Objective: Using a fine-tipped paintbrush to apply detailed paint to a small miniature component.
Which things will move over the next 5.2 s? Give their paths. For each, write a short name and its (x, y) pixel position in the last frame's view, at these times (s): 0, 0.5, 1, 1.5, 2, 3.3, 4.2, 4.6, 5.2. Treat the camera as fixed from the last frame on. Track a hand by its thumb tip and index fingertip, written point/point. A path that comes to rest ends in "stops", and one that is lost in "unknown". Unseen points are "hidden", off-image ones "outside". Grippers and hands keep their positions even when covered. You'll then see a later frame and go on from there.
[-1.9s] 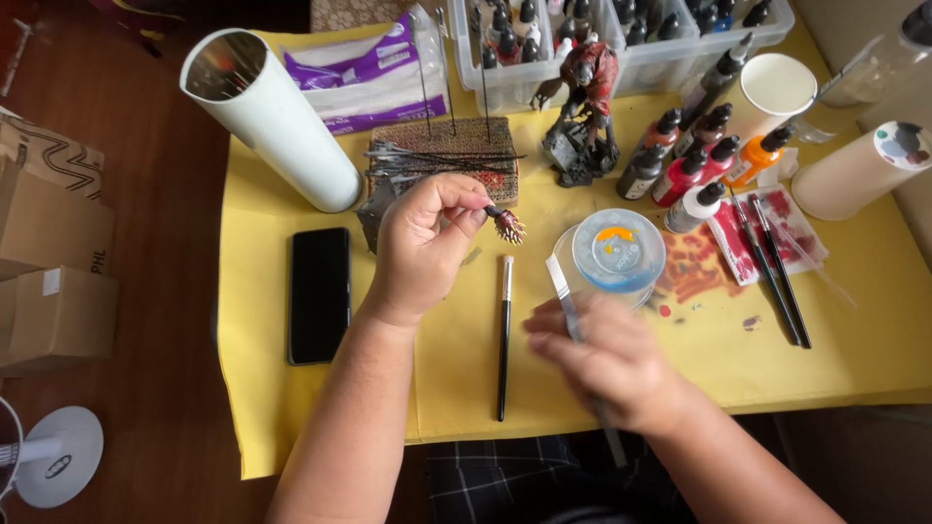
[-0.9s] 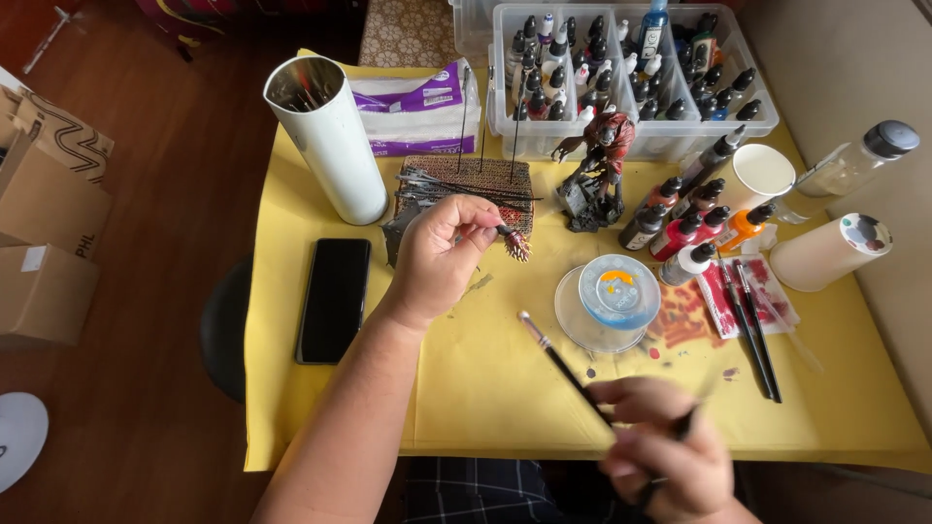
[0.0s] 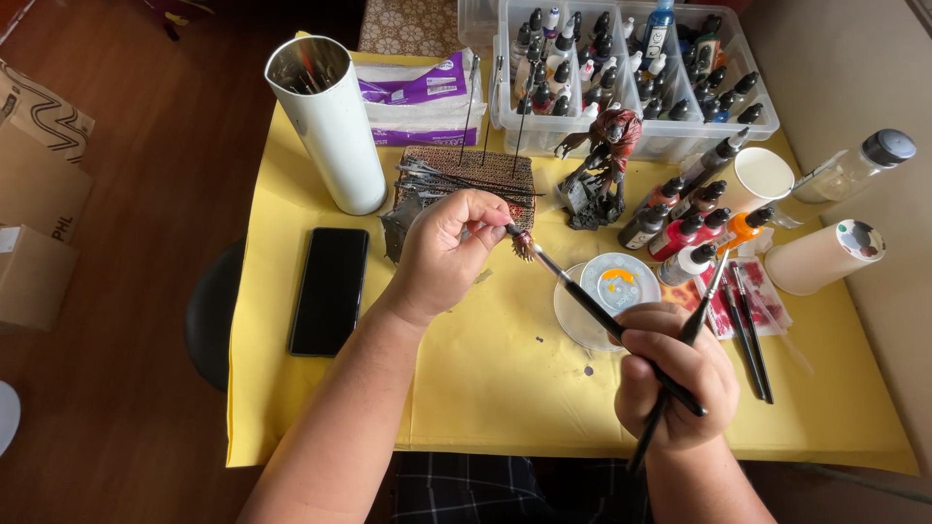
small red spiked miniature part: (521, 243) (526, 250) (528, 256) (523, 244) (519, 236) (519, 244) (525, 246) (527, 248) (478, 236)
fine-tipped black paintbrush: (680, 358) (726, 357) (745, 348) (714, 374) (666, 382) (685, 370) (707, 365) (677, 357) (660, 410)
black brush with blunt pale bristles: (617, 330) (655, 329) (672, 323) (646, 350) (609, 354) (628, 327) (643, 340) (621, 327) (606, 389)
left hand: (500, 225)/(499, 227) (508, 228)/(504, 233) (511, 234)/(508, 237) (501, 224)/(500, 225) (497, 219)/(496, 220) (496, 222)/(497, 223) (502, 228)/(507, 227) (505, 233)/(512, 230) (456, 214)/(462, 212)
right hand: (636, 365)/(636, 340) (688, 362)/(684, 337) (722, 351)/(709, 331) (680, 369)/(671, 354) (633, 372)/(624, 359) (650, 354)/(637, 335) (670, 361)/(664, 345) (638, 345)/(636, 333) (623, 418)/(621, 397)

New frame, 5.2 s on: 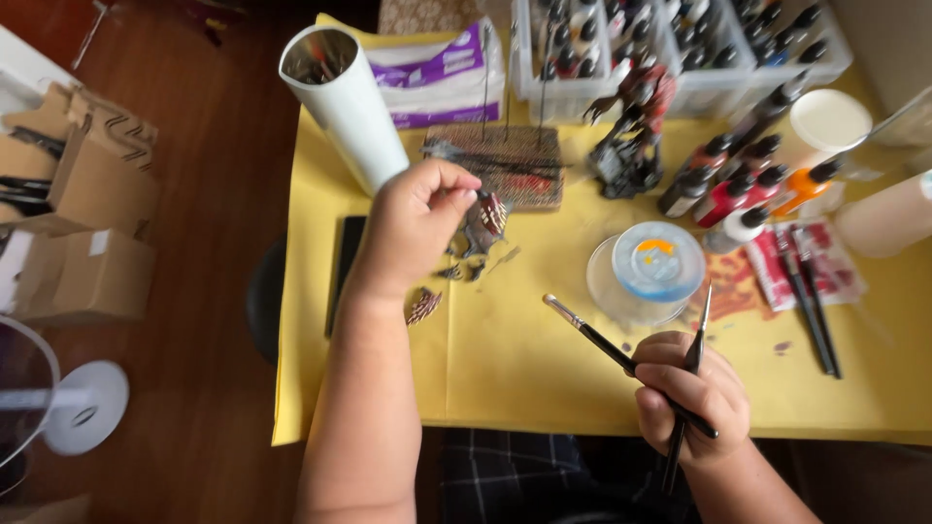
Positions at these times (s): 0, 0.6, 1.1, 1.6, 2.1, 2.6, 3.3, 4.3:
small red spiked miniature part: (492, 214) (426, 302) (439, 280) (485, 271) (489, 265) (521, 247) (560, 273) (570, 227)
fine-tipped black paintbrush: (687, 386) (655, 384) (647, 394) (657, 393) (604, 390) (591, 385) (735, 336) (757, 387)
black brush with blunt pale bristles: (629, 365) (607, 366) (604, 375) (614, 373) (577, 348) (562, 343) (670, 314) (537, 338)
left hand: (468, 192)/(475, 190) (399, 284)/(413, 283) (411, 268)/(416, 264) (456, 266)/(454, 267) (458, 258)/(459, 257) (493, 240)/(489, 246) (563, 272)/(538, 277) (534, 213)/(539, 219)
right hand: (647, 394)/(646, 373) (616, 390)/(614, 372) (607, 399)/(613, 386) (618, 393)/(620, 383) (594, 375)/(578, 370) (580, 372)/(568, 366) (686, 323)/(695, 318) (737, 373)/(682, 314)

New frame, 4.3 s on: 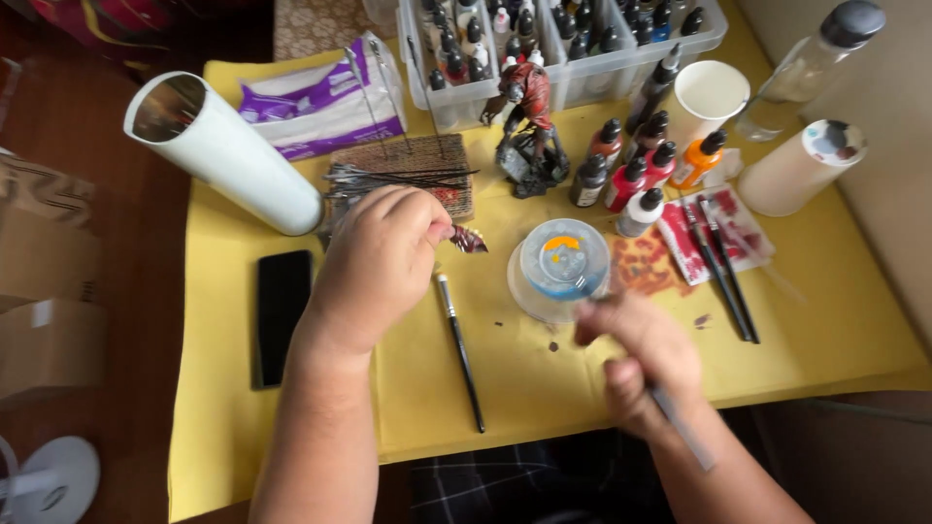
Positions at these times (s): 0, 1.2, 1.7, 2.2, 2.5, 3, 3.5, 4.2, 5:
small red spiked miniature part: (466, 239) (482, 269) (487, 265) (490, 268) (489, 268) (489, 269) (489, 271) (480, 282) (481, 281)
fine-tipped black paintbrush: (648, 381) (606, 347) (602, 353) (589, 347) (590, 347) (598, 351) (607, 351) (584, 354) (579, 352)
left hand: (427, 230)/(432, 236) (459, 247)/(460, 267) (460, 240)/(462, 266) (458, 244)/(465, 269) (462, 244)/(463, 269) (459, 245)/(462, 270) (461, 249)/(466, 263) (460, 267)/(455, 281) (460, 268)/(455, 281)
right hand: (622, 372)/(578, 314) (566, 323)/(567, 310) (560, 319)/(560, 311) (544, 314)/(544, 305) (546, 314)/(544, 307) (557, 315)/(552, 308) (566, 315)/(562, 310) (537, 321)/(538, 314) (532, 319)/(532, 311)

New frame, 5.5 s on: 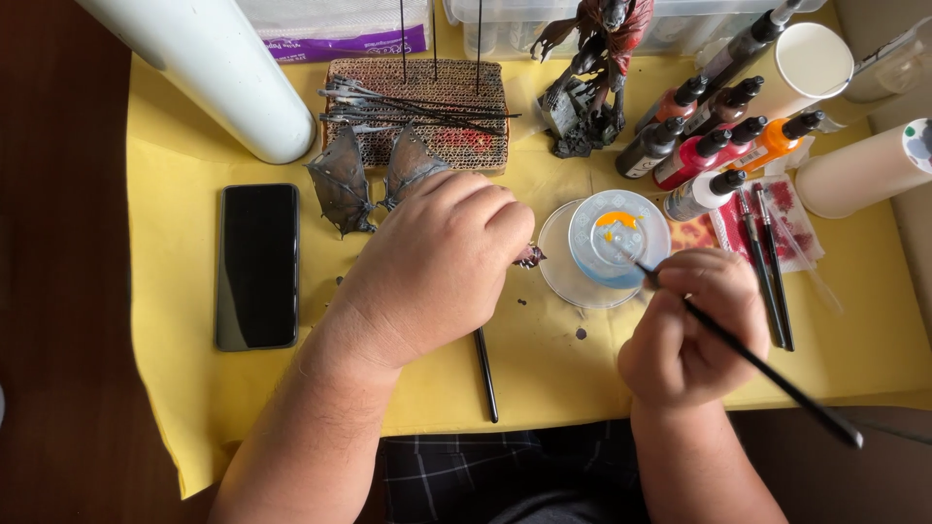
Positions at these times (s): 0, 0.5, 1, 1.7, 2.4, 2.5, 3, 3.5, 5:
fine-tipped black paintbrush: (732, 344) (721, 348) (659, 362) (661, 362) (665, 362) (656, 360) (738, 298) (663, 358) (656, 363)
left hand: (479, 240)/(489, 254) (497, 232)/(480, 258) (529, 242)/(495, 256) (526, 241)/(495, 258) (519, 238)/(493, 258) (516, 238)/(493, 258) (508, 240)/(475, 257) (520, 245)/(486, 262) (522, 246)/(485, 260)
right hand: (680, 293)/(668, 284) (659, 295)/(650, 292) (601, 318)/(601, 309) (602, 315)/(605, 309) (609, 313)/(608, 310) (596, 314)/(598, 308) (688, 268)/(672, 254) (604, 321)/(605, 309) (593, 325)/(598, 312)

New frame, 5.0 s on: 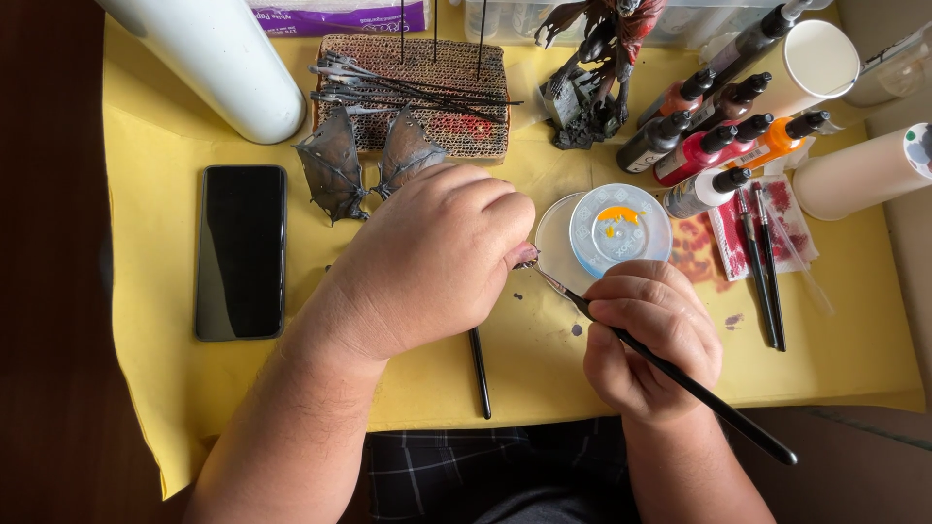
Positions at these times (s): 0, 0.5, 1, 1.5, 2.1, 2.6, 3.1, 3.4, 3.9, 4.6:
small red spiked miniature part: (526, 261) (527, 260) (526, 260) (526, 261) (523, 260) (527, 260) (528, 261) (528, 261) (517, 261) (507, 261)
fine-tipped black paintbrush: (663, 364) (661, 363) (658, 362) (661, 365) (746, 310) (678, 370) (658, 367) (658, 367) (706, 371) (746, 302)
left hand: (526, 238)/(487, 252) (525, 241)/(490, 254) (525, 238)/(490, 251) (526, 241)/(488, 251) (522, 243)/(480, 251) (527, 242)/(483, 249) (530, 245)/(486, 248) (531, 245)/(484, 249) (520, 236)/(481, 244) (498, 215)/(462, 237)
right hand: (598, 323)/(602, 310) (597, 323)/(600, 310) (598, 318)/(599, 309) (600, 319)/(600, 310) (698, 272)/(686, 263) (621, 325)/(620, 315) (597, 328)/(599, 312) (598, 325)/(599, 312) (653, 314)/(643, 315) (698, 266)/(683, 254)

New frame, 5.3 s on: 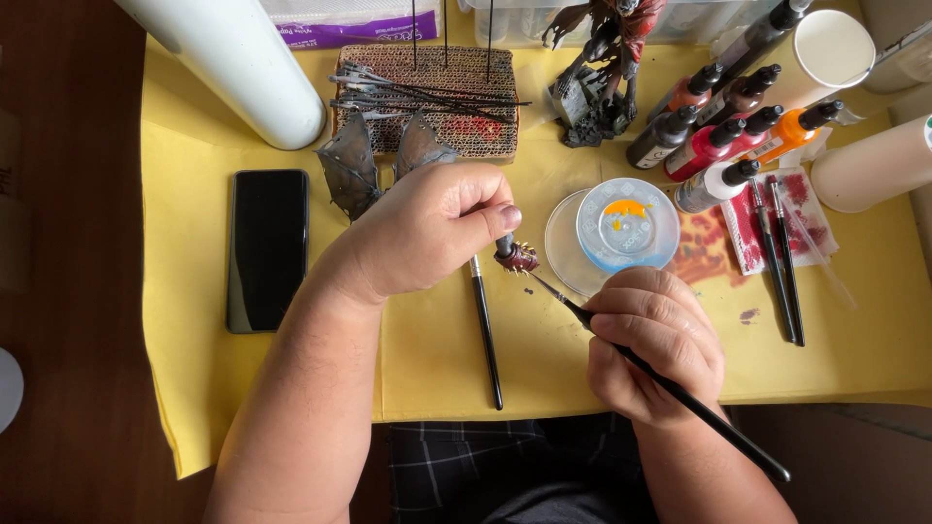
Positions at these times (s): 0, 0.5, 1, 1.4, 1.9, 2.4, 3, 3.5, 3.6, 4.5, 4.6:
small red spiked miniature part: (517, 258) (517, 256) (516, 256) (516, 257) (517, 255) (518, 255) (519, 254) (517, 253) (517, 253) (503, 210) (507, 211)
fine-tipped black paintbrush: (657, 377) (653, 374) (659, 378) (654, 374) (665, 378) (666, 380) (647, 374) (643, 374) (642, 372) (515, 408) (517, 416)
left hand: (510, 209)/(487, 237) (511, 208)/(491, 236) (510, 208)/(492, 236) (512, 207)/(491, 235) (511, 205)/(490, 233) (513, 205)/(489, 233) (512, 205)/(491, 234) (512, 205)/(491, 234) (514, 205)/(493, 234) (483, 186)/(466, 198) (486, 187)/(469, 202)
right hand: (588, 331)/(595, 321) (584, 333)/(588, 319) (593, 332)/(595, 325) (587, 329)/(589, 319) (601, 336)/(599, 325) (602, 335)/(598, 329) (584, 335)/(583, 321) (578, 337)/(580, 319) (578, 337)/(578, 320) (517, 431)/(498, 413) (512, 436)/(505, 422)

